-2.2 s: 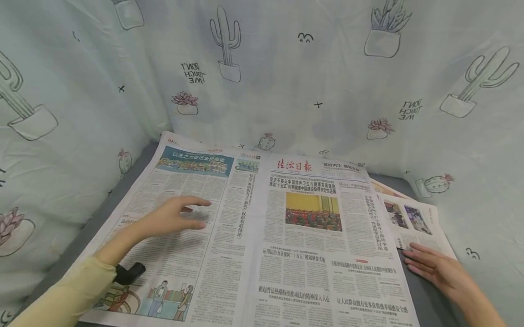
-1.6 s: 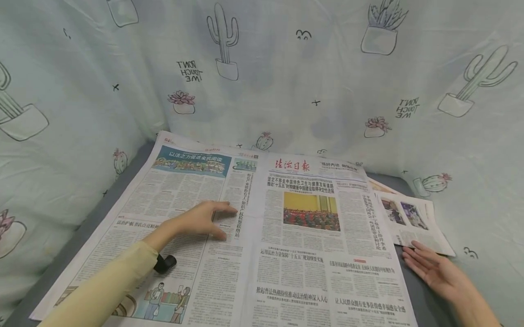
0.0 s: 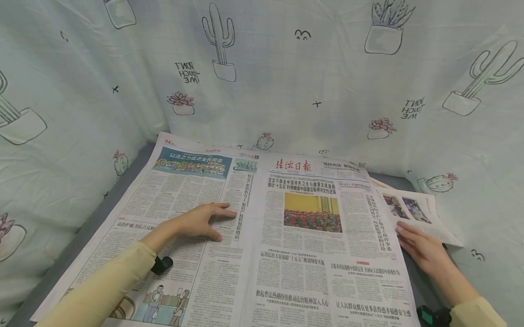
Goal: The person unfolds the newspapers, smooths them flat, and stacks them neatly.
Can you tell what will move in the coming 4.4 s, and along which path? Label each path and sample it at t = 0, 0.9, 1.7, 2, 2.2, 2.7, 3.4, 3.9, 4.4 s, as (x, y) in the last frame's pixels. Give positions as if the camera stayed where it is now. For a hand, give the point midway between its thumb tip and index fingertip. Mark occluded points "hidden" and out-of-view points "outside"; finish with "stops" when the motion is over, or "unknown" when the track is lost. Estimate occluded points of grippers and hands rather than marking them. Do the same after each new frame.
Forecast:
newspaper with colour photos and city skyline spread: (415, 214) (416, 212) (427, 220) (426, 218) (405, 220) (350, 223) (312, 225) (296, 226) (284, 257)
right hand: (399, 226) (427, 221) (421, 225) (418, 226) (396, 229) (330, 236) (288, 238) (304, 244) (335, 237)

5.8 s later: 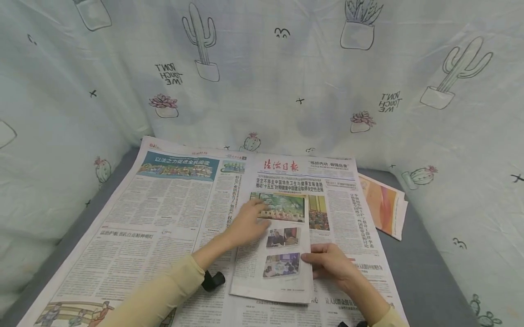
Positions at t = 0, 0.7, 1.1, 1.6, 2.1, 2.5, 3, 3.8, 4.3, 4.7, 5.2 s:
newspaper with colour photos and city skyline spread: (273, 247) (274, 244) (274, 241) (275, 241) (275, 239) (275, 239) (279, 237) (283, 235) (283, 235) (284, 234) (288, 233)
left hand: (268, 217) (293, 248) (293, 255) (292, 254) (294, 259) (293, 257) (278, 241) (276, 244) (275, 244) (275, 244) (271, 238)
right hand: (297, 257) (296, 246) (296, 247) (292, 253) (292, 252) (292, 253) (302, 255) (301, 253) (302, 252) (304, 252) (311, 248)

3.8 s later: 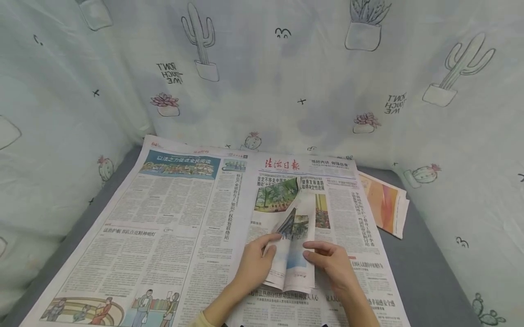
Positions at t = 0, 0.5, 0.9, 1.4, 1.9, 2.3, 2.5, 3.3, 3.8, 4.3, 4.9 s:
newspaper with colour photos and city skyline spread: (283, 233) (284, 234) (284, 233) (289, 231) (279, 227) (270, 227) (270, 229) (268, 228) (267, 229) (267, 229) (261, 231)
left hand: (276, 242) (275, 242) (275, 242) (272, 237) (237, 217) (198, 223) (199, 230) (200, 231) (204, 243) (196, 232) (192, 225)
right hand: (301, 251) (302, 251) (304, 250) (311, 246) (325, 238) (331, 237) (330, 237) (327, 239) (326, 239) (326, 241) (332, 240)

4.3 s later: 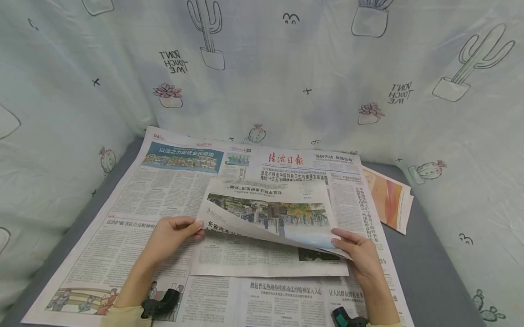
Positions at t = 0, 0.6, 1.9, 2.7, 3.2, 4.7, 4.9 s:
newspaper with colour photos and city skyline spread: (270, 224) (264, 226) (266, 227) (267, 223) (271, 204) (274, 192) (276, 203)
left hand: (199, 226) (195, 219) (194, 219) (198, 194) (203, 182) (220, 173) (219, 171)
right hand: (329, 236) (335, 236) (333, 232) (338, 206) (340, 182) (324, 175) (323, 176)

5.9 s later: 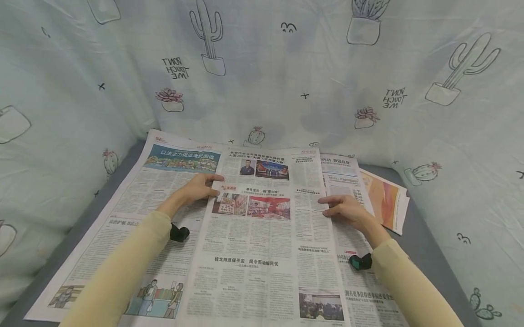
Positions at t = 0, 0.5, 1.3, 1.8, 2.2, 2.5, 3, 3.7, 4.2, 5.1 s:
left hand: (218, 187) (218, 187) (219, 186) (236, 188) (299, 228) (314, 228) (310, 226) (303, 222) (304, 232) (301, 231)
right hand: (319, 210) (319, 211) (319, 210) (328, 209) (330, 225) (323, 228) (316, 228) (325, 231) (324, 235) (330, 233)

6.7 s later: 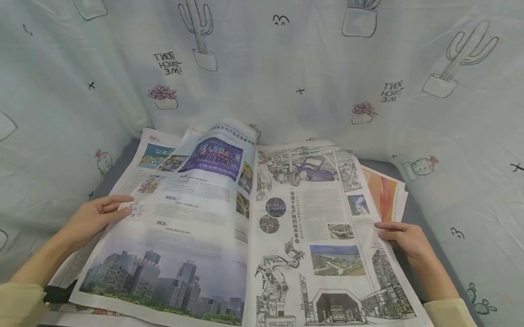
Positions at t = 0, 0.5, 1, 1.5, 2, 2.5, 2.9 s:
left hand: (125, 206) (112, 218) (109, 217) stops

